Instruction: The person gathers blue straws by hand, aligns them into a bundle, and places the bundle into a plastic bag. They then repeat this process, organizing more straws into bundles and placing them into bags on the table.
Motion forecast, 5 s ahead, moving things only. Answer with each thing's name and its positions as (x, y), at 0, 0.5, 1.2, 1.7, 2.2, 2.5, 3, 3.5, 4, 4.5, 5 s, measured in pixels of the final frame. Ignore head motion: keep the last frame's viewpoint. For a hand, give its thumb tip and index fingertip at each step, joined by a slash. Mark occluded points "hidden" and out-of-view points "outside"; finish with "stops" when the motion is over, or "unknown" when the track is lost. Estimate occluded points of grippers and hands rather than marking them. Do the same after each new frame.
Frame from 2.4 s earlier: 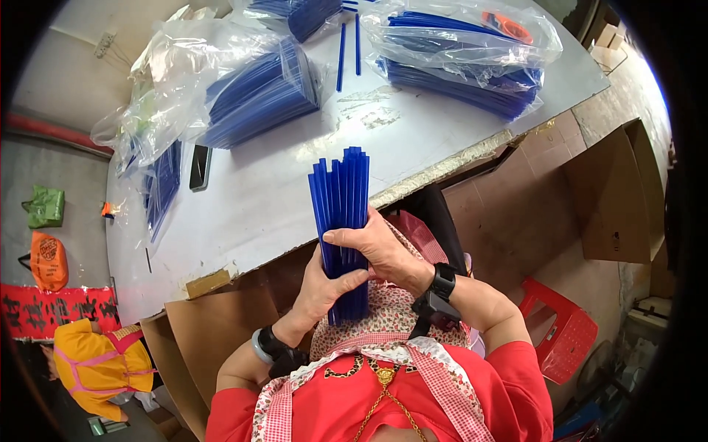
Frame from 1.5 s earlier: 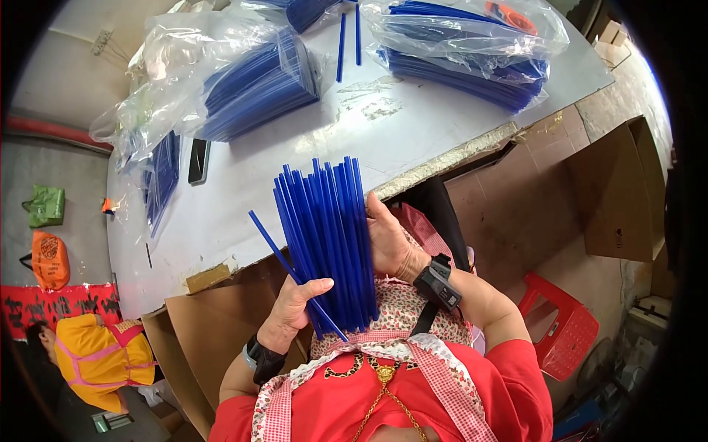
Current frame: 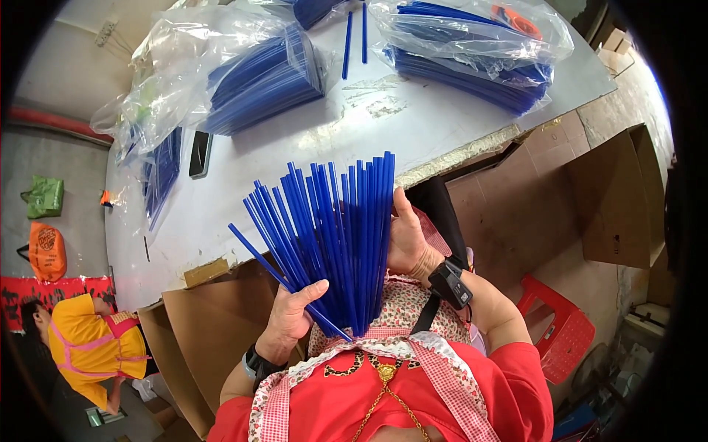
left hand: (329, 285)/(319, 250) (331, 287)/(321, 251) (338, 280)/(329, 248) (348, 280)/(339, 250) (346, 285)/(338, 254) unknown
right hand: (402, 182)/(344, 196) (402, 182)/(346, 197) (371, 190)/(329, 206) (384, 182)/(328, 201) (375, 208)/(335, 203) (365, 229)/(338, 211) (359, 242)/(336, 214) (344, 219)/(328, 206) (376, 195)/(330, 204) (380, 195)/(334, 209) (381, 196)/(340, 209)

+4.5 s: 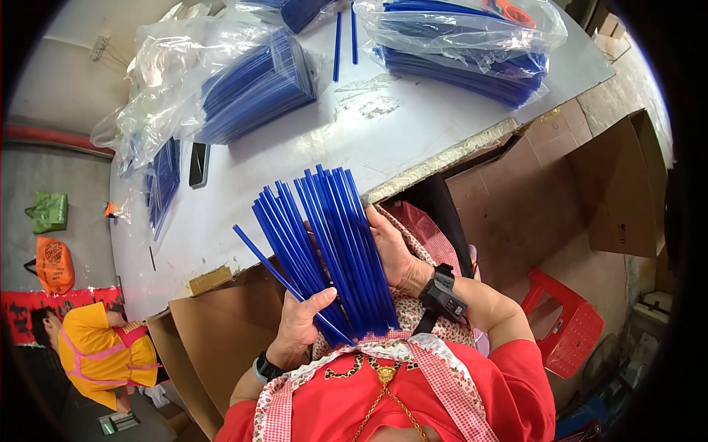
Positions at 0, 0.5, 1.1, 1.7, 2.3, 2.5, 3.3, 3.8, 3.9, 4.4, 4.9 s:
left hand: (334, 291)/(325, 259) (325, 292)/(317, 263) (320, 292)/(315, 264) (326, 292)/(317, 263) (338, 296)/(333, 267) (330, 298)/(328, 267) (323, 300)/(321, 271) (327, 299)/(320, 268) (325, 298)/(319, 267) (321, 293)/(319, 268) (320, 292)/(313, 265)
right hand: (370, 202)/(325, 218) (370, 203)/(332, 217) (366, 211)/(333, 214) (365, 218)/(332, 221) (333, 252)/(312, 234) (341, 245)/(319, 228) (357, 239)/(332, 234) (353, 247)/(331, 230) stops

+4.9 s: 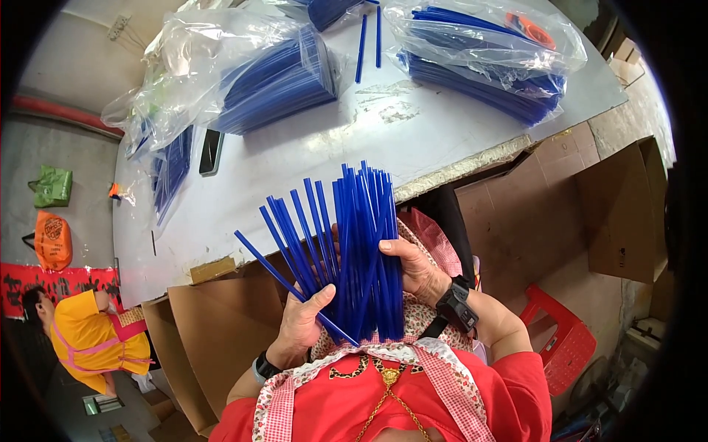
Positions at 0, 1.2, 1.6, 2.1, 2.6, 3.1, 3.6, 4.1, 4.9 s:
bundle of blue straws: (352, 256) (341, 246) (331, 255) (334, 254) (342, 255) (345, 259) (345, 246) (354, 289) (307, 270)
left hand: (334, 288)/(328, 261) (367, 284)/(349, 249) (346, 293)/(350, 266) (337, 290)/(340, 261) (340, 293)/(340, 264) (339, 297)/(340, 269) (371, 292)/(368, 252) (337, 328)/(357, 319) (307, 267)/(320, 249)
right hand: (378, 244)/(349, 226) (327, 238)/(338, 201) (338, 240)/(329, 214) (357, 226)/(340, 208) (373, 220)/(348, 209) (390, 209)/(357, 205) (351, 217)/(357, 184) (360, 297)/(320, 282) (317, 294)/(319, 264)

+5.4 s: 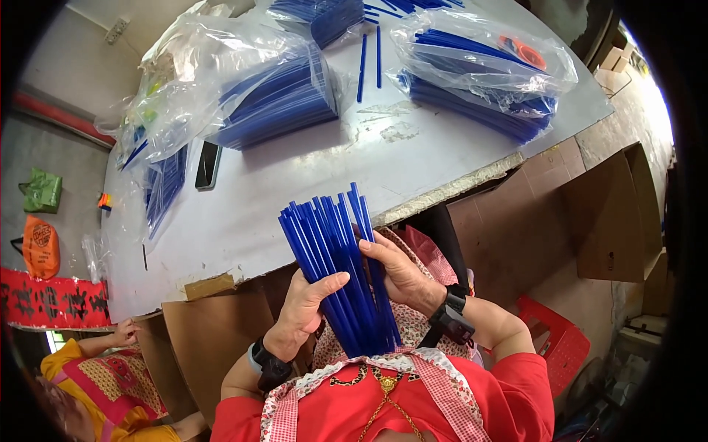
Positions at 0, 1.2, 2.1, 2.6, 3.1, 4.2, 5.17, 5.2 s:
bundle of blue straws: (345, 276) (362, 273) (370, 271) stops
left hand: (347, 277)/(345, 253) (343, 273)/(344, 255) (345, 274)/(345, 254) (343, 275)/(343, 254) (341, 280)/(340, 258) (339, 279)/(340, 259) (383, 280)/(376, 248) (385, 277)/(379, 246)
right hand: (365, 234)/(342, 231) (403, 217)/(360, 233) (412, 217)/(371, 228) (410, 219)/(371, 226) unknown

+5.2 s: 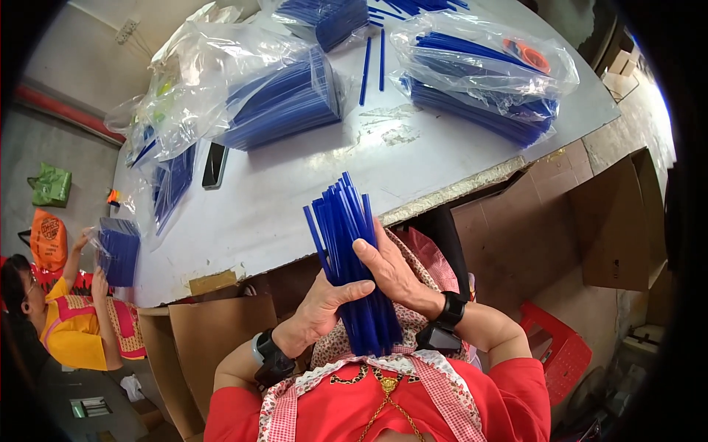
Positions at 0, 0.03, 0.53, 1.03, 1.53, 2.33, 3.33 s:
bundle of blue straws: (355, 269) (356, 269) (357, 254) (317, 249) (327, 282) (340, 274) (352, 275)
left hand: (366, 281)/(363, 250) (368, 278)/(365, 247) (359, 268)/(381, 255) (342, 285)/(341, 254) (335, 314)/(345, 284) (335, 305)/(337, 280) (340, 308)/(340, 285)
right hand: (360, 240)/(353, 217) (356, 241)/(354, 211) (348, 232)/(332, 215) (313, 241)/(328, 204) (350, 229)/(325, 236) (379, 210)/(337, 224) (402, 208)/(349, 217)

